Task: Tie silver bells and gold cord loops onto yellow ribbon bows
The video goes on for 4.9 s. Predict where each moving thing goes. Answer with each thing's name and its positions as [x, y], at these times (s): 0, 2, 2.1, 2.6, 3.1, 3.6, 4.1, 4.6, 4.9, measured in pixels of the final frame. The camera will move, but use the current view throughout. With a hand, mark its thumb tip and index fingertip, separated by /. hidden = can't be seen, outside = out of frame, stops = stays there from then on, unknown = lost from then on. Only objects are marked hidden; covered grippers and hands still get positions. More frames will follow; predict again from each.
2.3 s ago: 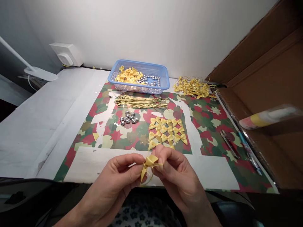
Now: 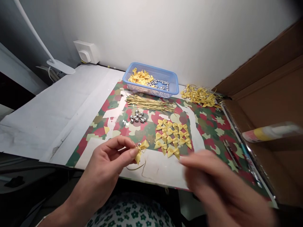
yellow ribbon bow with silver bell and gold loop: [141, 150] [145, 147] [146, 150] [152, 163] [154, 151] [143, 146] [149, 153] stops
needle with yellow thread: hidden [129, 190] [147, 185] [159, 172] [150, 167] [144, 164] [151, 159] [150, 158] [156, 147]
left hand: [138, 145]/[134, 147] [140, 146]/[137, 145] [142, 148]/[140, 147] [150, 157]/[152, 156] [152, 151]/[151, 152] [141, 142]/[145, 146] [144, 153]/[148, 156] [146, 152]/[149, 156] [145, 153]/[148, 160]

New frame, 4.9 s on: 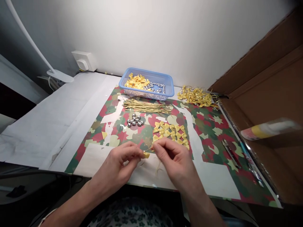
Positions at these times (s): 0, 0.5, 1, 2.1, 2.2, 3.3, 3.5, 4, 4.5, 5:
yellow ribbon bow with silver bell and gold loop: [146, 154] [147, 151] [144, 152] [144, 153] [144, 153] [149, 149] [148, 153] [144, 149] [148, 151] [147, 144]
needle with yellow thread: [151, 150] [145, 164] [146, 162] hidden hidden hidden [158, 147] [206, 134] [198, 139] [148, 161]
left hand: [141, 156]/[144, 164] [146, 152]/[146, 158] [147, 150]/[146, 157] [146, 141]/[138, 154] [148, 143]/[142, 155] [152, 150]/[150, 156] [151, 148]/[148, 155] [145, 142]/[139, 152] [150, 145]/[147, 155] [147, 143]/[145, 153]
right hand: [153, 144]/[152, 156] [153, 171]/[141, 172] [153, 152]/[144, 155] [155, 153]/[145, 153] [154, 152]/[145, 151] [149, 146]/[144, 148] [164, 138]/[163, 141] [242, 131]/[244, 138] [188, 144]/[185, 140] [153, 169]/[151, 181]

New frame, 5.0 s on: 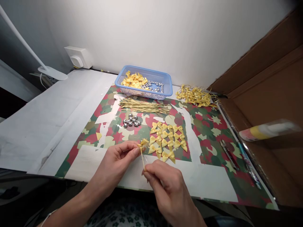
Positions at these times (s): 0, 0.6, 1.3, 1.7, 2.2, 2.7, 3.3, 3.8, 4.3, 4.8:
yellow ribbon bow with silver bell and gold loop: [143, 146] [141, 151] [145, 159] [143, 156] [143, 165] [144, 163] [170, 168] [162, 164] [157, 164] [159, 164]
needle with yellow thread: [143, 164] [192, 160] [182, 152] [182, 156] [189, 154] [207, 158] [209, 166] [190, 170] hidden hidden
dark metal thread snips: [229, 154] [229, 154] [229, 154] [229, 154] [229, 154] [229, 151] [230, 149] [191, 179] [167, 172] [166, 170]
left hand: [143, 146]/[141, 156] [138, 146]/[138, 155] [146, 155]/[141, 163] [144, 154]/[130, 164] [145, 163]/[134, 163] [145, 162]/[136, 167] [176, 175]/[173, 166] [165, 166]/[165, 159] [160, 165]/[160, 158] [160, 167]/[161, 159]
right hand: [148, 173]/[146, 185] [207, 163]/[201, 173] [193, 146]/[196, 152] [193, 148]/[192, 155] [207, 146]/[206, 152] [226, 151]/[222, 155] [224, 149]/[229, 151] [192, 182]/[183, 182] [170, 175]/[164, 181] [168, 173]/[162, 180]

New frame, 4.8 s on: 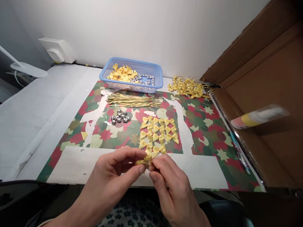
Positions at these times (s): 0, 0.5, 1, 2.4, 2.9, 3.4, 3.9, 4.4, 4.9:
yellow ribbon bow with silver bell and gold loop: [144, 160] [142, 161] [143, 161] [148, 157] [145, 160] [148, 150] [138, 162] [134, 171] [127, 165]
dark metal thread snips: [152, 166] [151, 165] [151, 165] [206, 136] stops
left hand: [146, 163]/[147, 155] [145, 162]/[146, 155] [146, 162]/[146, 155] [139, 159]/[144, 152] [119, 156]/[135, 164] [126, 151]/[125, 144] [140, 152]/[138, 168] [135, 151]/[125, 175] [130, 150]/[121, 170]
right hand: [155, 168]/[149, 176] [153, 168]/[148, 172] [155, 168]/[148, 172] [162, 159]/[155, 163] [162, 167]/[158, 153] [149, 153]/[146, 158] [146, 166]/[145, 173] [140, 170]/[140, 178] [201, 134]/[198, 130]

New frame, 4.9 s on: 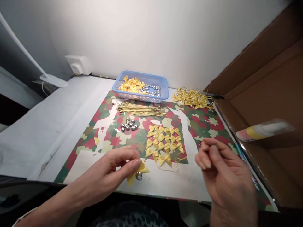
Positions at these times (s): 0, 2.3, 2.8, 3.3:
needle with yellow thread: [199, 143] [202, 159] [197, 168] [187, 189]
right hand: [205, 146]/[202, 142] [211, 158]/[201, 151] [225, 172]/[220, 163] [194, 221]/[179, 218]

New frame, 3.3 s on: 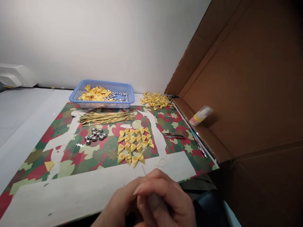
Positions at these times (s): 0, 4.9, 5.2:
left hand: [150, 220]/[149, 196] [24, 212]/outside [39, 200]/[4, 213]

